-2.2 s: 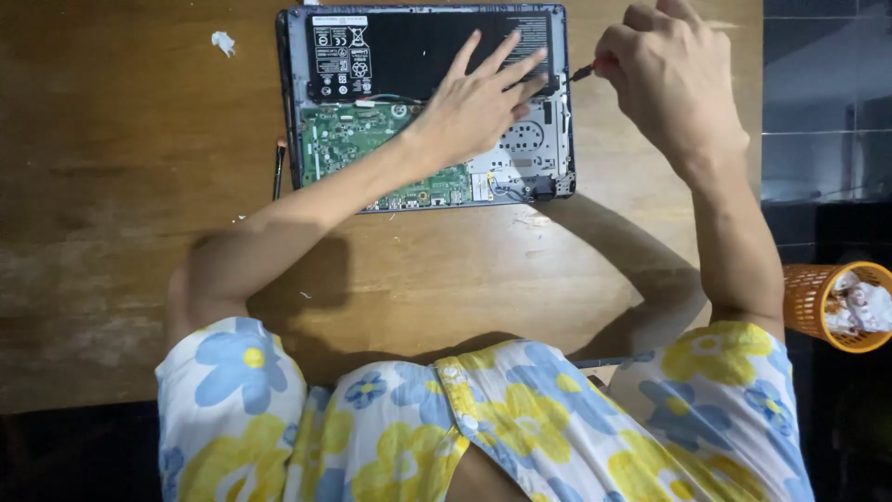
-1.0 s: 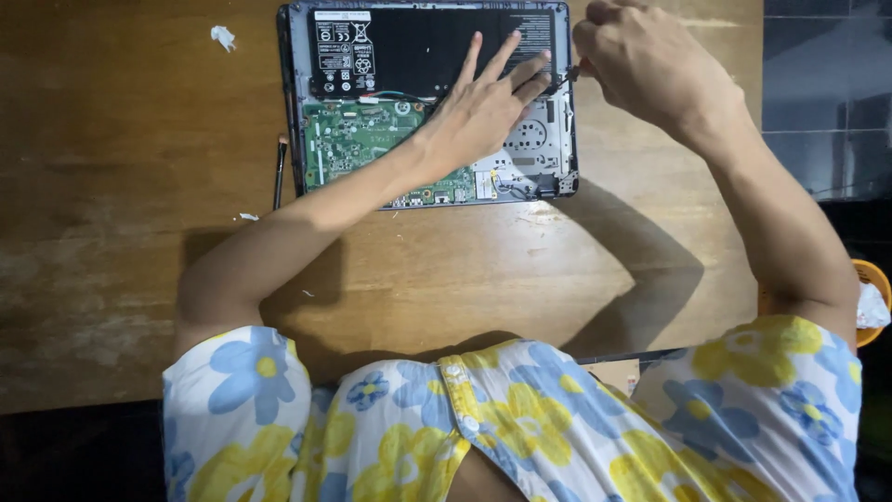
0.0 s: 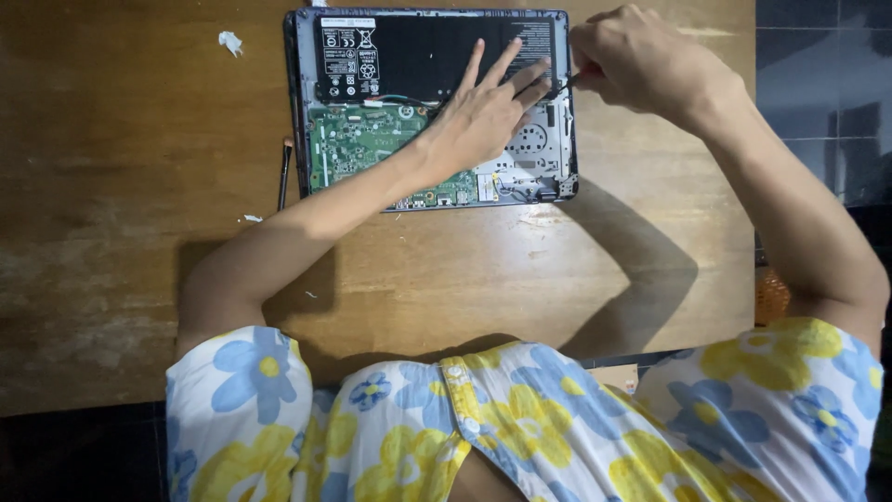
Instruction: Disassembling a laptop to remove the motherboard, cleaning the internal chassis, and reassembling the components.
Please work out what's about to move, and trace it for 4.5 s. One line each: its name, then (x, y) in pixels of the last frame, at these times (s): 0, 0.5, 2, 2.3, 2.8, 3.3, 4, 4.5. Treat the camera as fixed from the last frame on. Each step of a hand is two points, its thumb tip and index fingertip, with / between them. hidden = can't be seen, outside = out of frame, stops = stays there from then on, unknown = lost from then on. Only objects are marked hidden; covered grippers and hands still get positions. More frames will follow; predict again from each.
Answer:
red-handled screwdriver: (580, 77) (586, 68) (407, 41) (380, 48) (371, 61) (368, 60) (370, 62) (371, 67)
left hand: (527, 115)/(551, 80) (528, 116)/(551, 82) (345, 106)/(352, 95) (347, 114)/(357, 105) (357, 119)/(354, 112) (354, 120)/(355, 113) stops
right hand: (588, 73)/(599, 72) (590, 68)/(607, 59) (395, 102)/(393, 82) (375, 105)/(376, 94) (378, 95)/(379, 98) (377, 94)/(373, 102) (375, 92)/(375, 98) (375, 99)/(375, 107)

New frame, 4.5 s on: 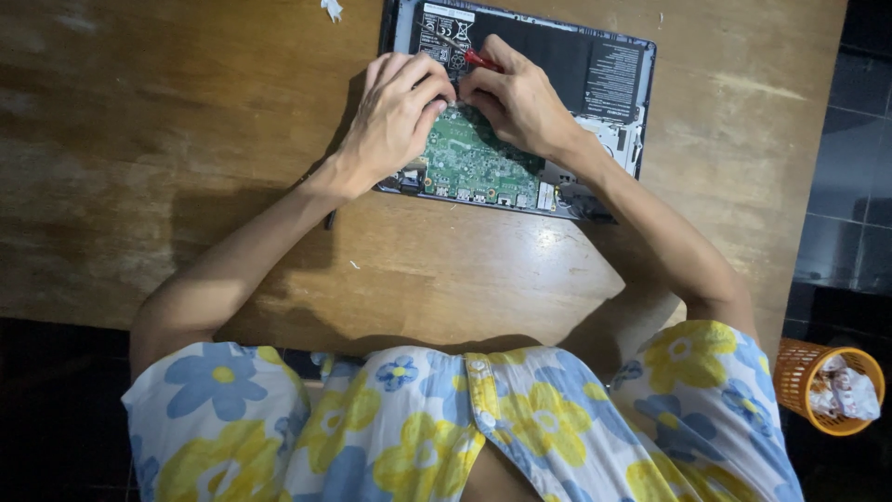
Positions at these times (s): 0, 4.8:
right hand: (467, 88)/(467, 97) (586, 62)/(550, 100)

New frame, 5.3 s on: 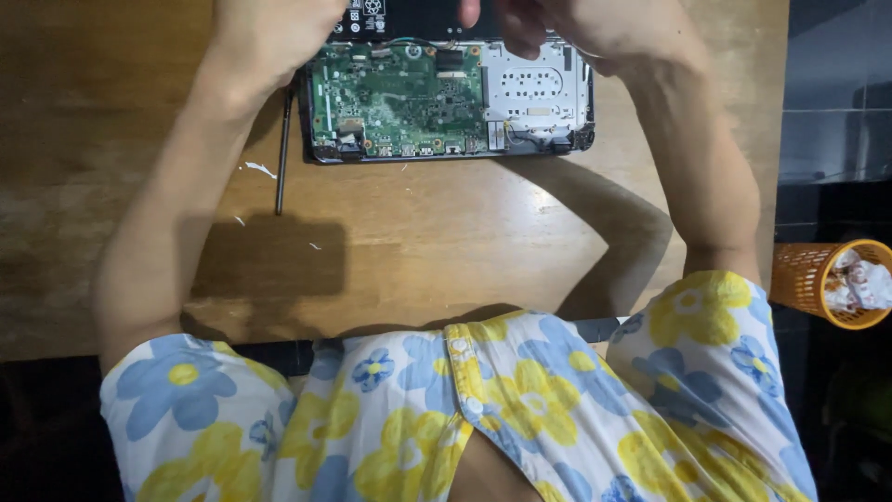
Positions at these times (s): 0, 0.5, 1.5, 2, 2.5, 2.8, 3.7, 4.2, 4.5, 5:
red-handled screwdriver: hidden (480, 13) (472, 17) outside outside (479, 19) (337, 102) (316, 110) (319, 102) (314, 116)
right hand: outside/(468, 23) (493, 20)/(478, 20) (492, 19)/(468, 5) (482, 9)/outside outside (479, 24)/(479, 23) (341, 103)/(332, 94) (330, 93)/(318, 97) (321, 114)/(319, 112) (312, 117)/(327, 121)

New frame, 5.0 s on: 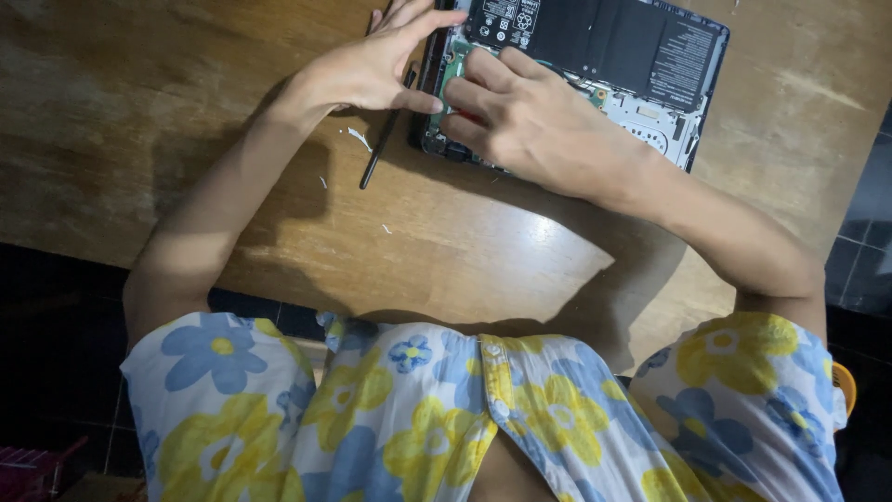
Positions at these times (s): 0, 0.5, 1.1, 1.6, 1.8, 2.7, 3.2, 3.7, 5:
red-handled screwdriver: (463, 116) hidden hidden hidden hidden hidden hidden hidden (378, 31)
thin black brush: (385, 134) (385, 134) (385, 134) (385, 134) (385, 134) (385, 134) (385, 134) (380, 117) (591, 0)
left hand: (447, 116)/(464, 17) (434, 109)/(467, 19) (443, 111)/(467, 16) (450, 110)/(468, 13) (438, 107)/(469, 12) (429, 94)/(456, 20) (389, 92)/(384, 71) (376, 111)/(364, 109) (435, 66)/(444, 59)
right hand: (460, 116)/(472, 124) (446, 122)/(466, 129) (452, 116)/(458, 107) (444, 97)/(465, 120) (431, 94)/(470, 104) (463, 95)/(438, 101) (436, 114)/(459, 83) (472, 20)/(436, 2) outside/(538, 11)

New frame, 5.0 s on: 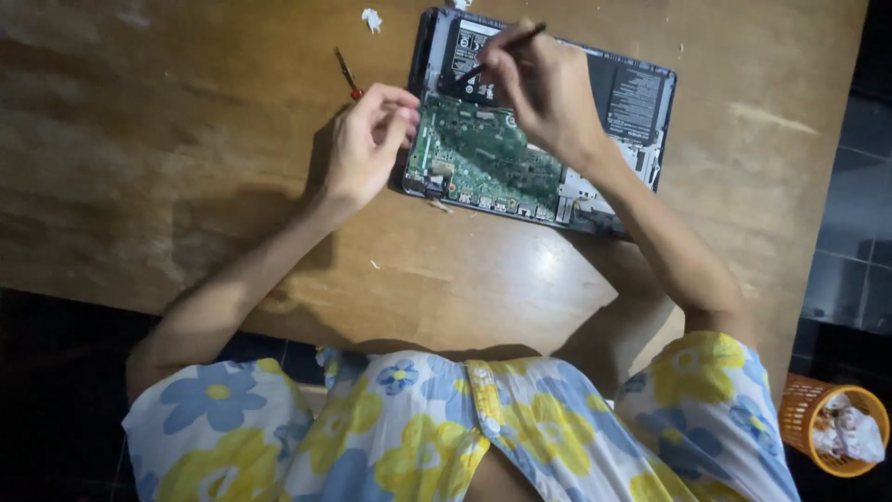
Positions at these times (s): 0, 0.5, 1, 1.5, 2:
thin black brush: (499, 54) (450, 49) (438, 76) (440, 58) (444, 48)
left hand: (406, 113)/(414, 108) (405, 116)/(410, 91) (386, 124)/(407, 94) (390, 120)/(409, 94) (394, 125)/(413, 106)
right hand: (494, 52)/(485, 64) (442, 69)/(437, 76) (432, 98)/(428, 102) (448, 75)/(430, 85) (441, 72)/(432, 68)

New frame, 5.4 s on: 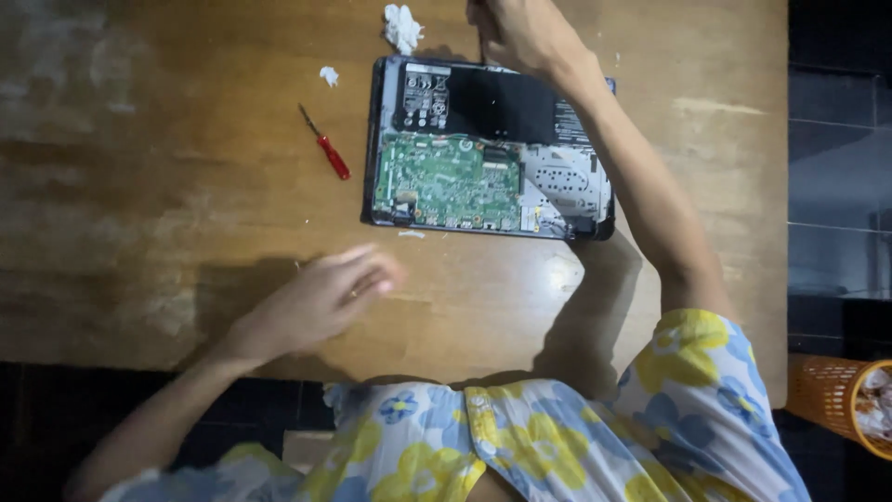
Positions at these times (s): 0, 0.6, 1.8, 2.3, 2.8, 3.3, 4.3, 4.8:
thin black brush: hidden (519, 25) (594, 37) (615, 30) (627, 26) (629, 44) (624, 73) (631, 80)
left hand: (392, 298)/(400, 298) (526, 160)/(509, 99) stops

